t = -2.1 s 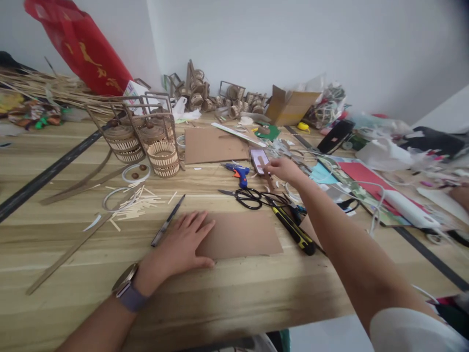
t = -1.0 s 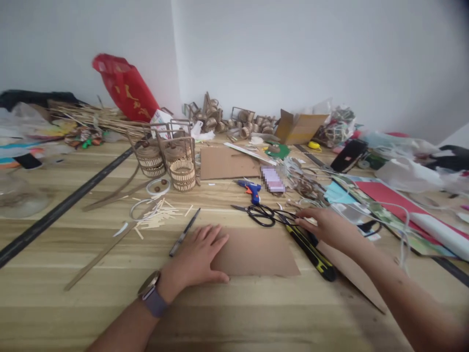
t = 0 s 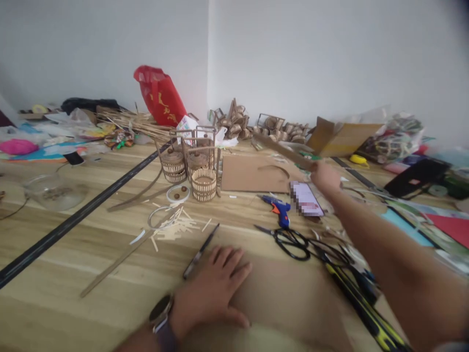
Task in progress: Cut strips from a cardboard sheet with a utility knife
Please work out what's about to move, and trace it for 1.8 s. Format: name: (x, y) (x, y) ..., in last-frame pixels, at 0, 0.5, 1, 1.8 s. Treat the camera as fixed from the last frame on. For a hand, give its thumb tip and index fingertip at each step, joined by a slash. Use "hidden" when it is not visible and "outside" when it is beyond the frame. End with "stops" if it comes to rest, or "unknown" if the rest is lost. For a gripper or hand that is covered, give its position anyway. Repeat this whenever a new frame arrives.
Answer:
long flat ruler strip: (284, 153) (265, 225) (261, 286) (259, 278)
left hand: (249, 328)/(250, 265) (249, 327)/(238, 278) (188, 276)/(202, 260) (227, 302)/(233, 258)
right hand: (305, 168)/(307, 167) (328, 280)/(317, 264) (310, 324)/(299, 288) (298, 306)/(288, 273)

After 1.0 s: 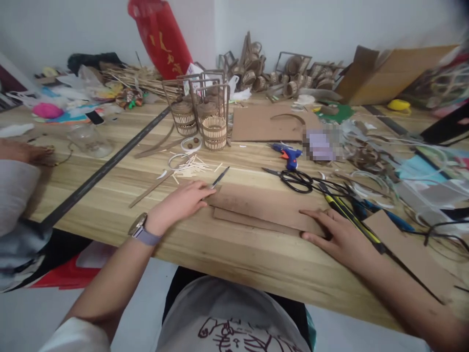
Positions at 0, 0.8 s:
left hand: (205, 201)/(215, 192) (235, 216)/(241, 191)
right hand: (302, 230)/(298, 212) (293, 220)/(289, 202)

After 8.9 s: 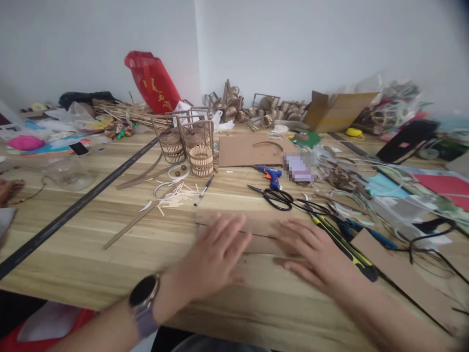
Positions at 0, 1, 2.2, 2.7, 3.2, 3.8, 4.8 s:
long flat ruler strip: (253, 227) (253, 232) (259, 242) stops
left hand: (246, 281)/(248, 237) (219, 250)/(220, 222) (214, 246)/(227, 236) (203, 246)/(220, 231) stops
right hand: (285, 263)/(276, 238) (283, 254)/(274, 241) (307, 245)/(300, 246) (310, 254)/(298, 239) unknown

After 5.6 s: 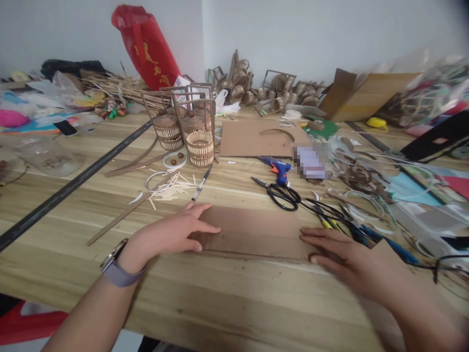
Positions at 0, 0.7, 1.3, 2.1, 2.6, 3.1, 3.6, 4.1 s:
left hand: (196, 247)/(219, 233) (196, 247)/(219, 233) (197, 246)/(220, 232) (196, 247)/(219, 232) (198, 248)/(220, 232) (197, 247)/(220, 232) (196, 247)/(220, 233) (229, 235)/(261, 240)

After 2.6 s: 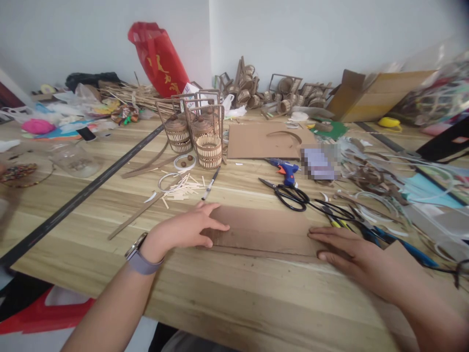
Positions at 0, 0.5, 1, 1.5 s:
left hand: (208, 245)/(229, 231) (207, 244)/(229, 231) (206, 244)/(229, 231) (238, 233)/(270, 239)

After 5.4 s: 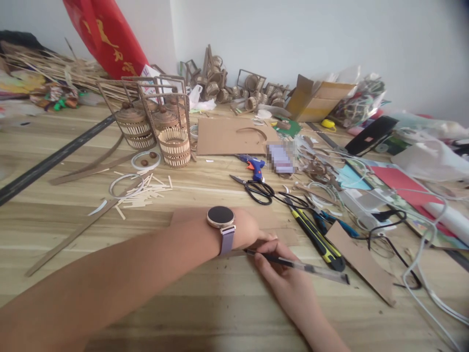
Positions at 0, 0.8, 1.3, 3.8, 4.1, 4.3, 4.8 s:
long flat ruler strip: hidden (238, 242) (227, 241) hidden (230, 240) (230, 241) (225, 243)
black pen: (297, 265) (315, 283) (303, 267) (253, 274) (240, 267) (266, 265) (313, 265)
right hand: (256, 251)/(258, 258) (290, 248)/(278, 240) (287, 247)/(277, 233) (223, 256)/(225, 266) (211, 252)/(213, 263) (234, 251)/(237, 261) (284, 250)/(290, 259)

